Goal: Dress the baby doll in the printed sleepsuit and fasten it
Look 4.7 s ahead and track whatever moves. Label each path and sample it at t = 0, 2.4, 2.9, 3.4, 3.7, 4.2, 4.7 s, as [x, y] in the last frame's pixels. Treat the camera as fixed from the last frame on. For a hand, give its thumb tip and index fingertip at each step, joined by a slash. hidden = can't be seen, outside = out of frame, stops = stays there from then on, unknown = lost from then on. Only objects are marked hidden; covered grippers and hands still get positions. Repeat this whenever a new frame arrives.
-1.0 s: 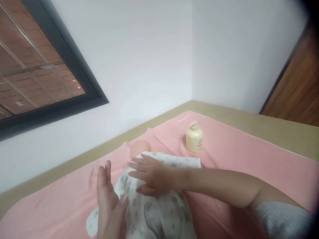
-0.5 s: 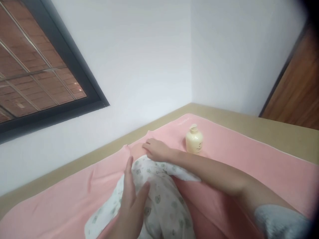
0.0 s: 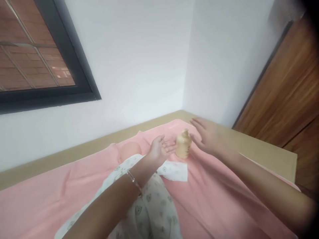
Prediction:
white printed baby sleepsuit: [146, 198] [146, 198] [146, 198] [126, 206] [130, 201] [135, 201] [136, 199]
right hand: [192, 137]/[189, 124] [100, 229]/[82, 199] [141, 148]/[137, 136] [135, 201]/[120, 186] [133, 191]/[124, 176] [133, 198]/[123, 185] [131, 192]/[128, 168]

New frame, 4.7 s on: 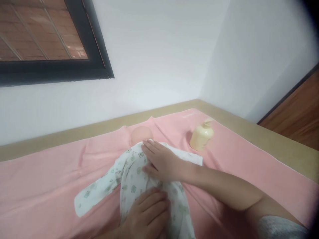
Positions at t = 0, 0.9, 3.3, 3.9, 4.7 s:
white printed baby sleepsuit: [147, 182] [141, 182] [136, 162] [138, 160] [141, 176]
left hand: [170, 226]/[172, 212] [170, 228]/[172, 221] [126, 154]/[127, 155] [131, 150]/[131, 154] [133, 152]/[132, 157]
right hand: [143, 174]/[139, 151] [141, 181]/[138, 154] [145, 154]/[146, 149] [139, 153]/[141, 150] [141, 154]/[144, 156]

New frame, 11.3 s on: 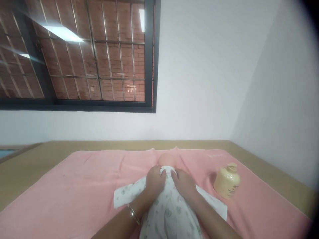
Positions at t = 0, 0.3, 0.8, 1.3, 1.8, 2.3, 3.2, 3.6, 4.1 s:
white printed baby sleepsuit: [169, 204] [169, 205] [169, 204] [169, 205] [169, 205] [168, 197] stops

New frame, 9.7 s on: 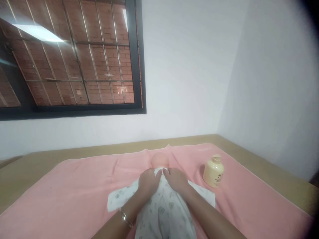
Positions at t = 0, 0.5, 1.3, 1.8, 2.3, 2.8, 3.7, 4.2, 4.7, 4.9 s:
white printed baby sleepsuit: [163, 204] [163, 205] [163, 205] [163, 203] [163, 203] [163, 201] [163, 196] stops

